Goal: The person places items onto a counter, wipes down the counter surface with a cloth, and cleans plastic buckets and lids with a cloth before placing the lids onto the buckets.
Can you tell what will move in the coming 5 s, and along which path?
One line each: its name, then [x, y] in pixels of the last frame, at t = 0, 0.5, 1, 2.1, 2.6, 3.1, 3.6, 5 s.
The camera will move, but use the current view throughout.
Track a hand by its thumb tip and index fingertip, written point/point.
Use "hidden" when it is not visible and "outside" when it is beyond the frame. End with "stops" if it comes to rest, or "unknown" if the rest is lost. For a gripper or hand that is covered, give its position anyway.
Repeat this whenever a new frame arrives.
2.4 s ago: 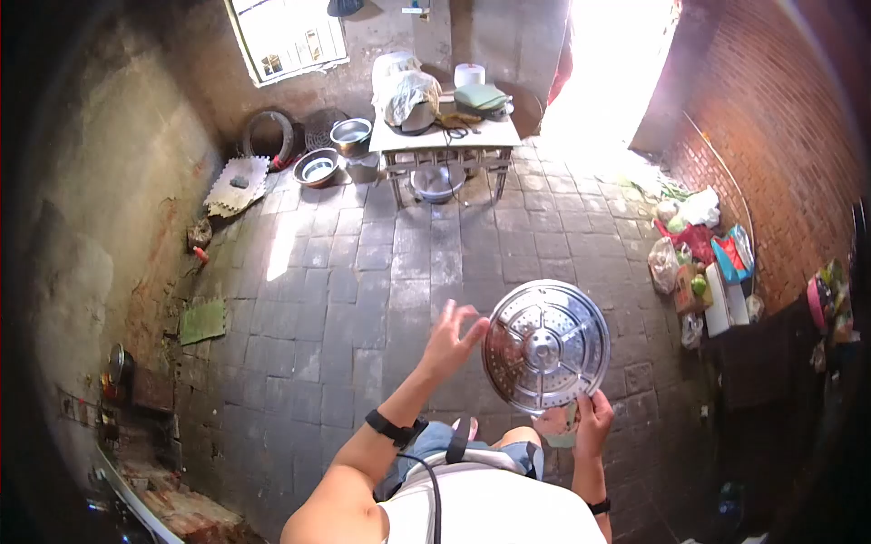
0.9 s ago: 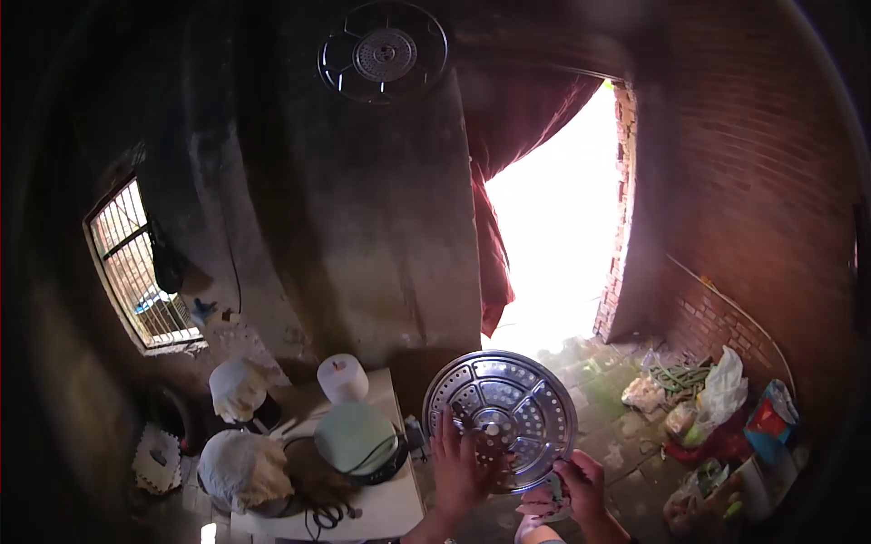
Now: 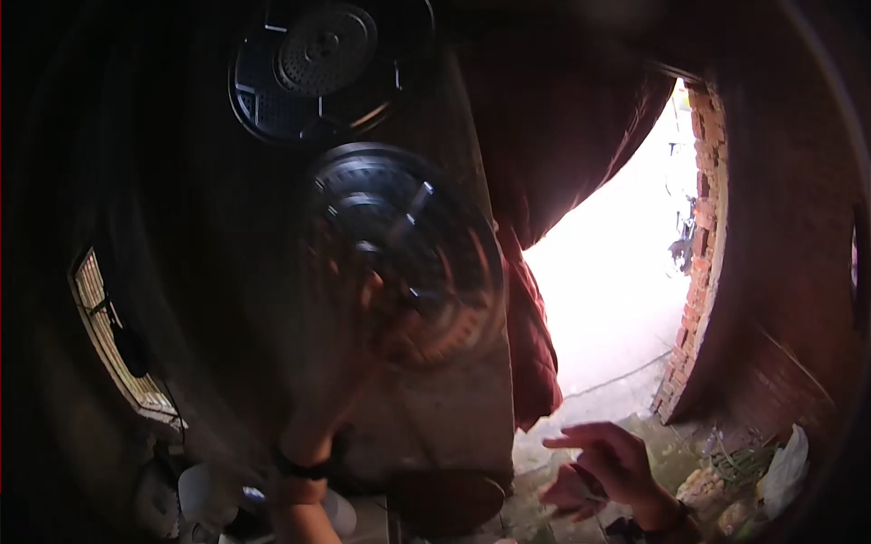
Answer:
round perforated steel steamer plate: [401, 256] [322, 42] [320, 38] hidden hidden hidden hidden hidden
left hand: [405, 314]/[376, 267] [315, 20]/[312, 12] [322, 23]/[314, 15] unknown
right hand: [583, 450]/[573, 437] [605, 400]/[599, 402] [604, 404]/[596, 407] unknown

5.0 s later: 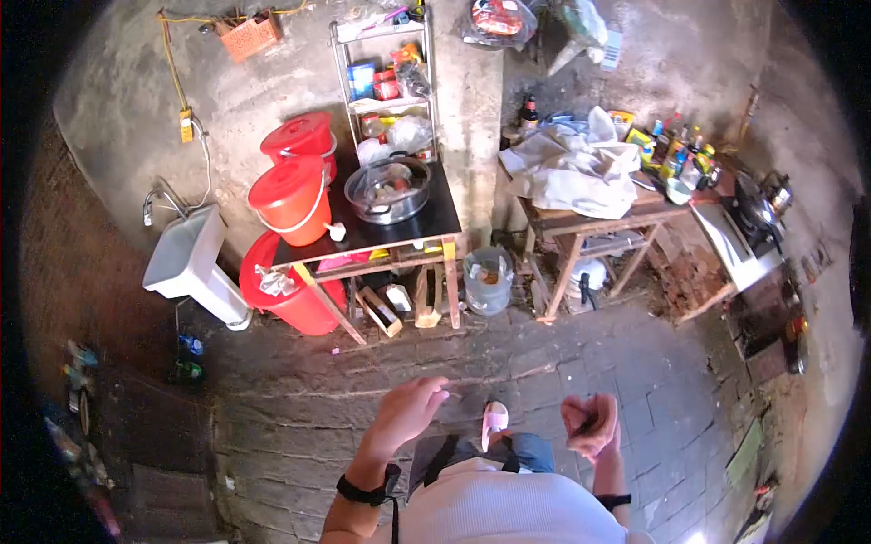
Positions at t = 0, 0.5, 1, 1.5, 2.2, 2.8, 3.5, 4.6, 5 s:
pink and green cloth: [588, 424] [548, 289] [512, 228] [507, 191] [500, 146] [542, 218] hidden [456, 170] [505, 215]
small steel bowl of garlic cloves: [389, 189] [389, 189] [385, 199] [336, 227] [339, 217] [353, 204] [348, 235] [363, 193] [383, 199]
thin plastic bag with food scraps: [399, 174] [399, 174] [399, 174] [390, 200] [451, 152] [501, 182] [480, 247] [480, 239] [480, 236]
left hand: [446, 397]/[444, 384] [383, 221]/[379, 217] [364, 199]/[360, 192] [317, 236]/[308, 231] [318, 228]/[310, 223] [332, 213]/[326, 206] [331, 236]/[313, 232] [348, 203]/[336, 200] [359, 205]/[349, 195]
right hand: [589, 404]/[586, 401] [551, 268]/[540, 274] [510, 212]/[504, 218] [395, 177]/[381, 172] [483, 138]/[477, 130] [521, 198]/[524, 206] [490, 253]/[497, 253] [439, 162]/[436, 161] [491, 204]/[489, 199]

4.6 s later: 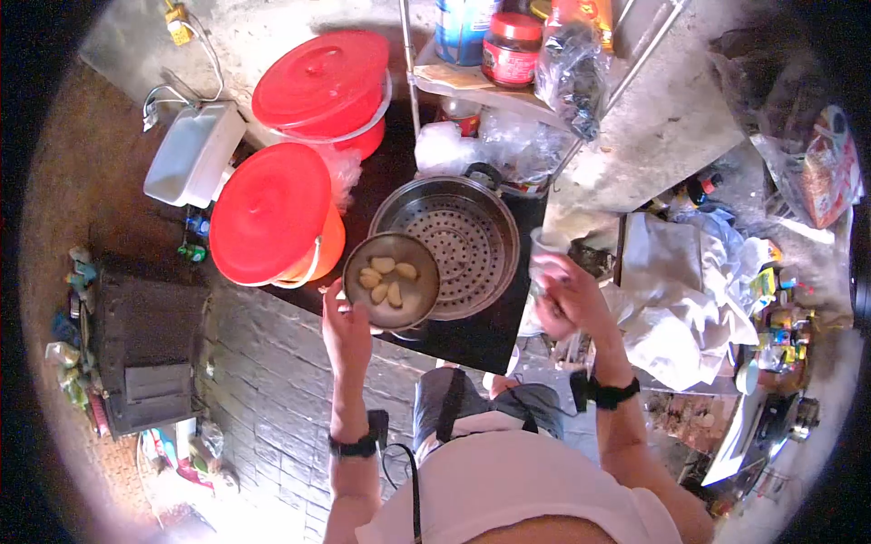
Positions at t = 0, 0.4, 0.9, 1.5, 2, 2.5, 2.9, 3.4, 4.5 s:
pink and green cloth: [553, 313] [574, 360] [577, 356] [560, 319] [544, 286] [471, 255] [440, 248] [466, 253] [430, 227]
small steel bowl of garlic cloves: [391, 282] [425, 269] [398, 321] [336, 472] [326, 448] [307, 415] [301, 419] [309, 411] [343, 436]
steel steamer pot with black handles: [446, 249] [443, 246] [428, 300] [338, 446] [332, 423] [324, 394] [318, 398] [329, 391] [356, 410]
small green and white packet: hidden hidden [435, 188] [435, 188] [435, 188] [435, 188] [442, 202] [447, 226] hidden
left hand: [358, 302]/[343, 279] [386, 267]/[375, 245] [364, 331]/[360, 323] [335, 493]/[329, 491] [320, 469]/[315, 466] [290, 431]/[287, 430] [285, 433]/[281, 430] [293, 426]/[287, 423] [334, 457]/[323, 450]
right hand: [537, 276]/[535, 260] [570, 333]/[575, 314] [569, 332]/[567, 327] [488, 190]/[487, 189] [529, 266]/[532, 266] [458, 221]/[458, 206] [434, 224]/[431, 204] [458, 229]/[462, 216] [417, 237]/[411, 222]

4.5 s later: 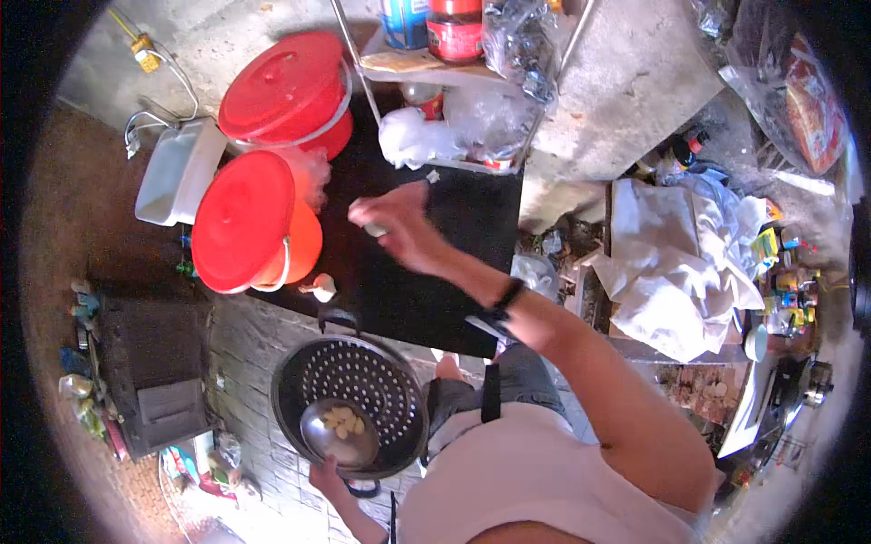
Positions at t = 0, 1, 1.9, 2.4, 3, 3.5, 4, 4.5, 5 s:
pink and green cloth: [392, 215] [455, 219] [435, 278] [356, 172] [362, 182] [428, 201] [530, 171] [488, 257] [454, 291]
small steel bowl of garlic cloves: [339, 432] [324, 440] [340, 466] [356, 493] [337, 451] [332, 421] [335, 410] [334, 416] [343, 413]
steel steamer pot with black handles: [350, 405] [330, 413] [342, 434] [349, 463] [341, 418] [349, 392] [354, 380] [353, 386] [361, 383]
left hand: [331, 454]/[321, 447] [319, 461]/[314, 458] [345, 489]/[332, 484] [364, 501]/[355, 500] [332, 463]/[325, 464] [316, 441]/[309, 436] [325, 433]/[317, 425] stops
right hand: [380, 226]/[372, 212] [446, 228]/[444, 222] [452, 274]/[441, 267] [351, 179]/[346, 170] [352, 182]/[351, 176] [443, 182]/[437, 165] [531, 172]/[528, 164] [504, 263]/[497, 259] [438, 224]/[423, 194]

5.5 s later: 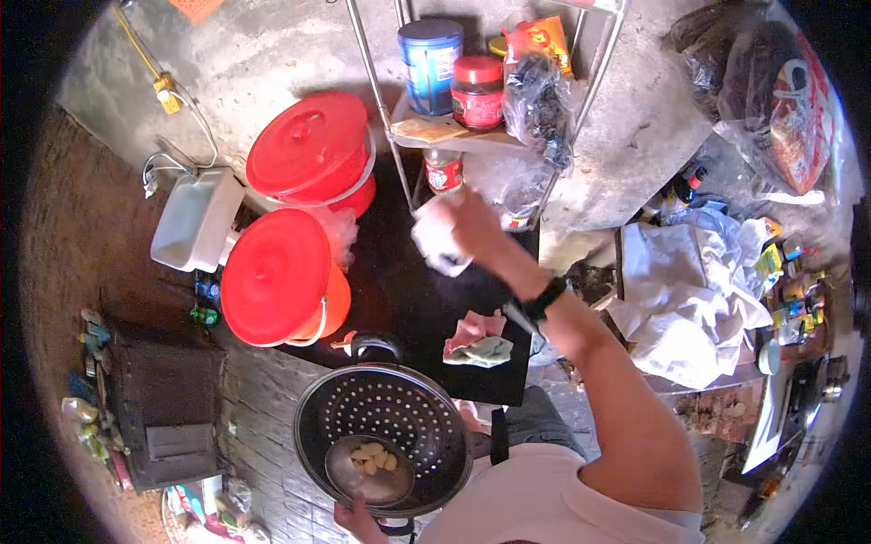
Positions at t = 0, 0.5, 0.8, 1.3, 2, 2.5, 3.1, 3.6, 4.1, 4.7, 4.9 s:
small steel bowl of garlic cloves: [369, 471] [373, 464] [371, 457] [415, 331] [423, 306] stops
steel steamer pot with black handles: [382, 438] [387, 433] [385, 427] [432, 303] [458, 297] stops
white translucent plastic bag: [442, 235] [449, 266] [559, 287] [606, 297] [592, 315] [610, 289] [594, 290] [598, 314] [606, 299] [629, 331] [668, 317]
crumpled clear plastic bag: [509, 190] [481, 288] [563, 303] [586, 319] [544, 339] [484, 301] [519, 311] [476, 329] [478, 334] [461, 384] [597, 393]
left hand: [361, 492]/[352, 489] [360, 488]/[353, 485] [358, 480]/[349, 474] [396, 356]/[394, 351] [562, 343]/[558, 293] [486, 302]/[476, 277] [538, 312]/[526, 280] [470, 321]/[450, 296] [475, 317]/[472, 306] [460, 394]/[468, 366] [617, 366]/[624, 358]
right hand: [455, 222]/[443, 207] [456, 285]/[449, 279] [567, 270]/[563, 261] [617, 297]/[604, 286] [620, 337]/[594, 323] [657, 312]/[650, 307] [640, 322]/[648, 286] [663, 311]/[653, 309] [702, 307]/[682, 300] [695, 292]/[687, 281] [674, 331]/[654, 317]

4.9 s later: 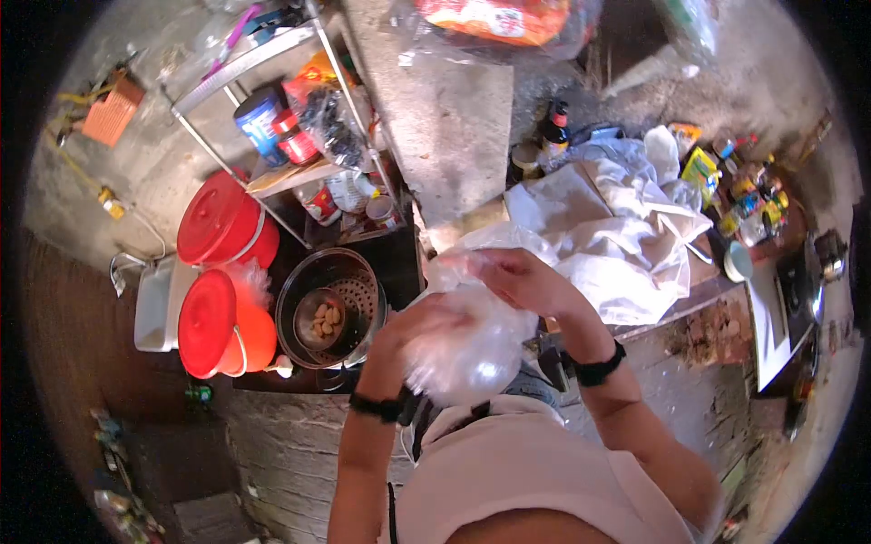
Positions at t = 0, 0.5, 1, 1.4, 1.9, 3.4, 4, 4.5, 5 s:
pink and green cloth: [385, 341] [385, 341] [385, 341] [385, 341] [385, 341] [367, 319] [324, 260] [348, 254] [356, 268]
small steel bowl of garlic cloves: [321, 320] [321, 320] [321, 320] [321, 320] [321, 320] [314, 429] [311, 461] [293, 462] [295, 460]
steel steamer pot with black handles: [331, 307] [331, 307] [331, 307] [331, 307] [331, 307] [303, 395] [303, 424] [284, 427] [289, 422]
white translucent plastic bag: [501, 256] [482, 305] [460, 321] [433, 266] [437, 271] [430, 263] stops
left hand: [432, 318]/[447, 309] [497, 304]/[486, 297] [399, 361]/[402, 350] [343, 403]/[349, 389] [318, 421]/[332, 409] [315, 458]/[324, 459] [322, 487]/[326, 488] [306, 487]/[311, 490] [308, 484]/[314, 487]
right hand: [479, 266]/[460, 260] [510, 272]/[504, 254] [453, 268]/[448, 266] [447, 227]/[441, 222] [439, 226]/[430, 224] [353, 352]/[337, 340] [327, 264]/[317, 258] [353, 265]/[345, 255] [356, 285]/[350, 280]

